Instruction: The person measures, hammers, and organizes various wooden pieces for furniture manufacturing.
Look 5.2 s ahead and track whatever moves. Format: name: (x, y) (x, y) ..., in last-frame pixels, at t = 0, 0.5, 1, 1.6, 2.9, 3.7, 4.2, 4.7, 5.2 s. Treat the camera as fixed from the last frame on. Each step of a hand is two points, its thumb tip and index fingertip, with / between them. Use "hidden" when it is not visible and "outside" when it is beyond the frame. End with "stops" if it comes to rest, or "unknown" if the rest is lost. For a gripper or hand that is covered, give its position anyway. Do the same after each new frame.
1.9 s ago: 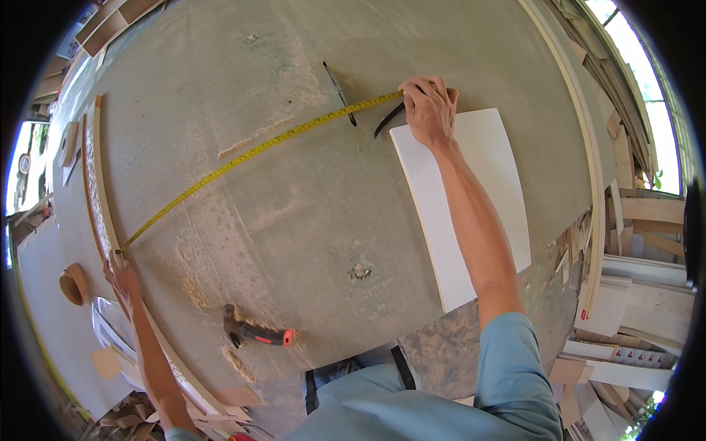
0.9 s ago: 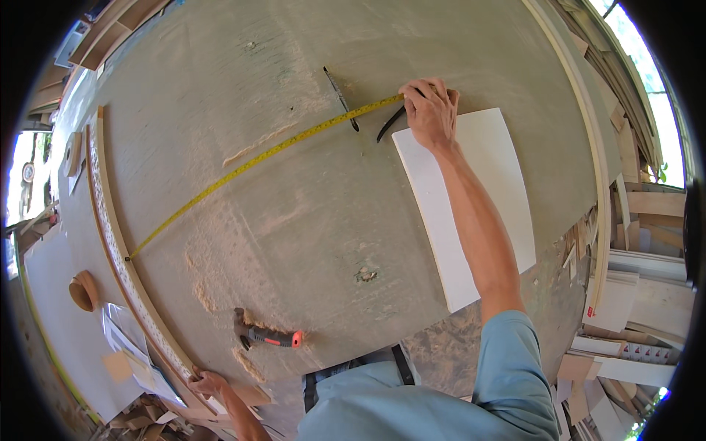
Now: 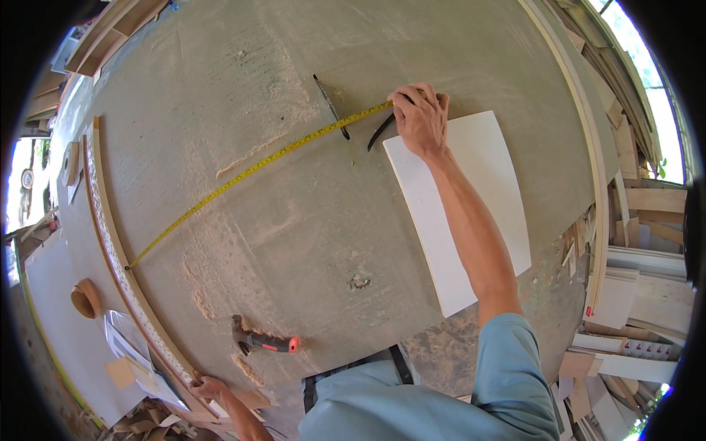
long white wood-edged guide board with holes: (117, 268) (117, 268) (117, 268) (118, 269) (132, 270) (129, 277) (123, 273) stops

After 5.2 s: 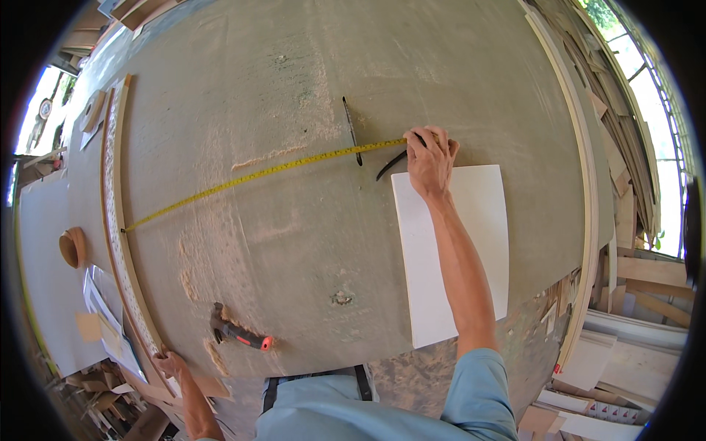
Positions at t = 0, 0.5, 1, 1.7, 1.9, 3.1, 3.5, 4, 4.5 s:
tape measure with yellow blade: (422, 141) (423, 137) (427, 151) (254, 374) (202, 373) hidden hidden hidden (139, 356)
claw hammer with black and red handle: (236, 332) (236, 332) (236, 332) (236, 332) (236, 332) (222, 342) (165, 374) (151, 367) (151, 356)
long white wood-edged guide board with holes: (114, 232) (113, 230) (126, 222) (152, 235) stops
left hand: (161, 346)/(159, 354) (161, 347)/(158, 353) (168, 341)/(165, 346) (198, 362)/(200, 354) (188, 373)/(205, 371) (134, 318)/(120, 303) (155, 284)/(140, 264) (152, 286)/(138, 266) (153, 287)/(134, 267)
right hand: (412, 144)/(408, 137) (413, 139)/(409, 133) (419, 157)/(417, 150) (249, 365)/(254, 359) (191, 377)/(194, 368) (235, 336)/(249, 340) (181, 377)/(190, 375) (168, 375)/(175, 373) (164, 359)/(177, 357)

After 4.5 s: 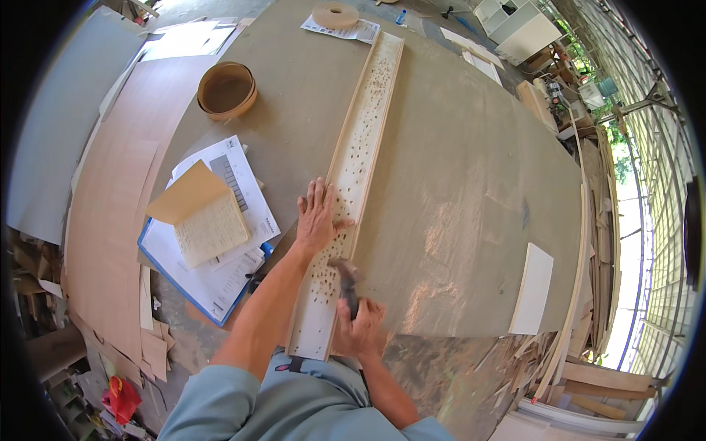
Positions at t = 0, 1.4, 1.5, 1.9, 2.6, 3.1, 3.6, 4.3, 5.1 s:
claw hammer with black and red handle: (347, 289) (364, 150) (373, 141) (380, 119) (405, 67) (364, 137) (341, 198) (370, 222) (370, 222)
left hand: (351, 220)/(332, 187) (354, 222)/(330, 189) (354, 221)/(330, 188) (354, 226)/(330, 192) (354, 226)/(331, 194) (338, 215)/(322, 188) (310, 188)/(296, 168) (489, 298)/(483, 277) (518, 315)/(523, 287)
right hand: (340, 301)/(350, 303) (365, 167)/(377, 179) (369, 161)/(380, 173) (377, 137)/(386, 153) (400, 82)/(405, 96) (352, 156)/(367, 161) (373, 282)/(376, 282) (463, 392)/(460, 392) (530, 378)/(537, 379)

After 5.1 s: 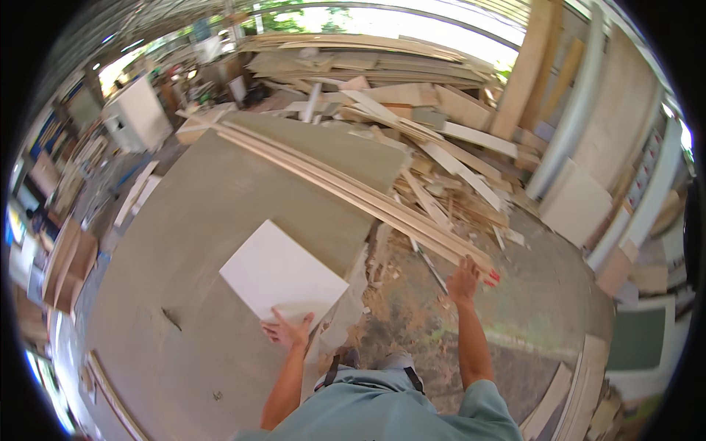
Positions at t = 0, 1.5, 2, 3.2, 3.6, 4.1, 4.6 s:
bundle of long wooden strips with red label: (347, 185) (352, 202) (372, 200) (194, 310) (176, 439) outside outside
thin white-faced wooden strip: (340, 193) (319, 205) (327, 206) (262, 207) stops
long wooden strip with one white face: (336, 187) (320, 204) (326, 205) (255, 184) stops
left hand: (313, 316)/(270, 308) (408, 263)/(413, 268) (416, 258)/(410, 272) (251, 359)/(263, 361) outside outside outside
right hand: (450, 277)/(460, 261) (431, 266)/(428, 263) (468, 280)/(463, 275) (313, 400)/(310, 391) outside outside outside

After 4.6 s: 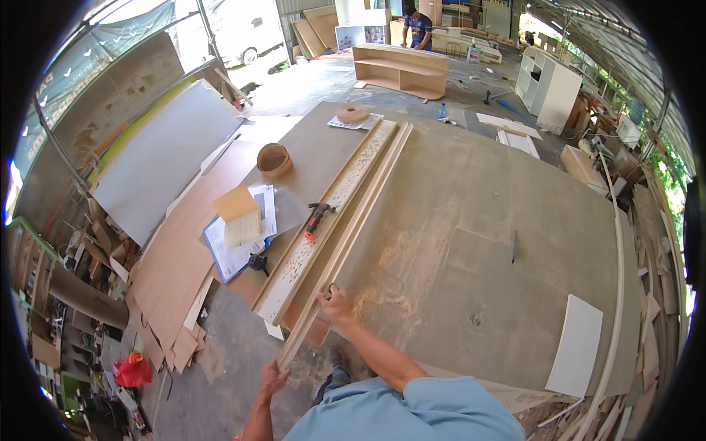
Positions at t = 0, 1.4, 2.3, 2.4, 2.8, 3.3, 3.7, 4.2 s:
bundle of long wooden strips with red label: (351, 228) (343, 213) (337, 228) stops
thin white-faced wooden strip: (619, 292) (619, 292) (619, 292) (619, 292) (619, 292) (619, 292) (630, 327) (623, 343)
long wooden strip with one white face: (621, 281) (621, 281) (621, 281) (621, 281) (621, 281) (621, 281) (628, 321) (619, 335)
left hand: (292, 371)/(286, 362) (289, 335)/(279, 328) (325, 352)/(308, 341) (353, 358)/(340, 345) (416, 369)/(414, 354) (497, 354)/(501, 341) (476, 375)/(473, 368) (555, 380)/(542, 355)
right hand: (317, 292)/(331, 288) (325, 272)/(333, 273) (444, 400)/(444, 397) (460, 409)/(459, 407) (510, 407)/(510, 405) (568, 422)/(578, 422) (579, 409)/(591, 405) (576, 402)/(582, 403)

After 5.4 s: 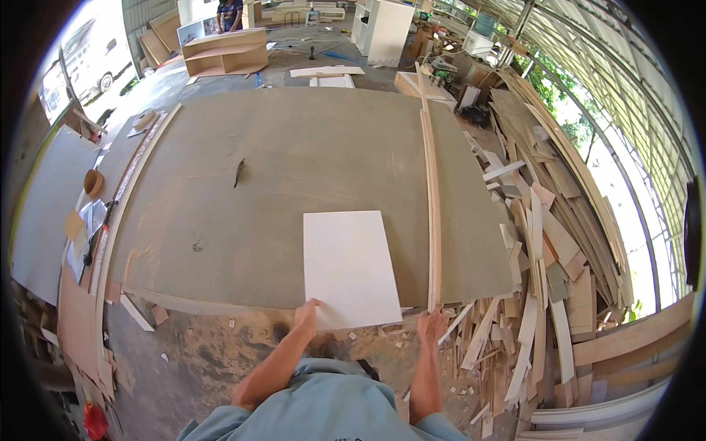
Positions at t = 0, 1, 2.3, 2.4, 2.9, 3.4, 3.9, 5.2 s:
white rectangular panel: (351, 269) (269, 287) (296, 305) (293, 306) (274, 310) (235, 290) (223, 315) (306, 344)
thin white-faced wooden strip: (430, 220) (489, 244) (511, 220) (511, 220) (511, 220) hidden hidden hidden
long wooden strip with one white face: (437, 215) (437, 215) (437, 215) (433, 214) (459, 182) (428, 133) (308, 168) (308, 233)
left hand: (317, 300)/(319, 308) (231, 325)/(239, 333) (268, 357)/(273, 360) (267, 358)/(273, 360) (259, 363)/(270, 360) (232, 347)/(248, 350) (236, 370)/(252, 367) (325, 389)/(331, 381)
right hand: (428, 313)/(440, 305) (465, 325)/(469, 329) (452, 255)/(464, 253) (426, 251)/(439, 244) (462, 243)/(473, 253) (509, 295)/(519, 301) (502, 275)/(510, 268) (480, 251)/(485, 242)

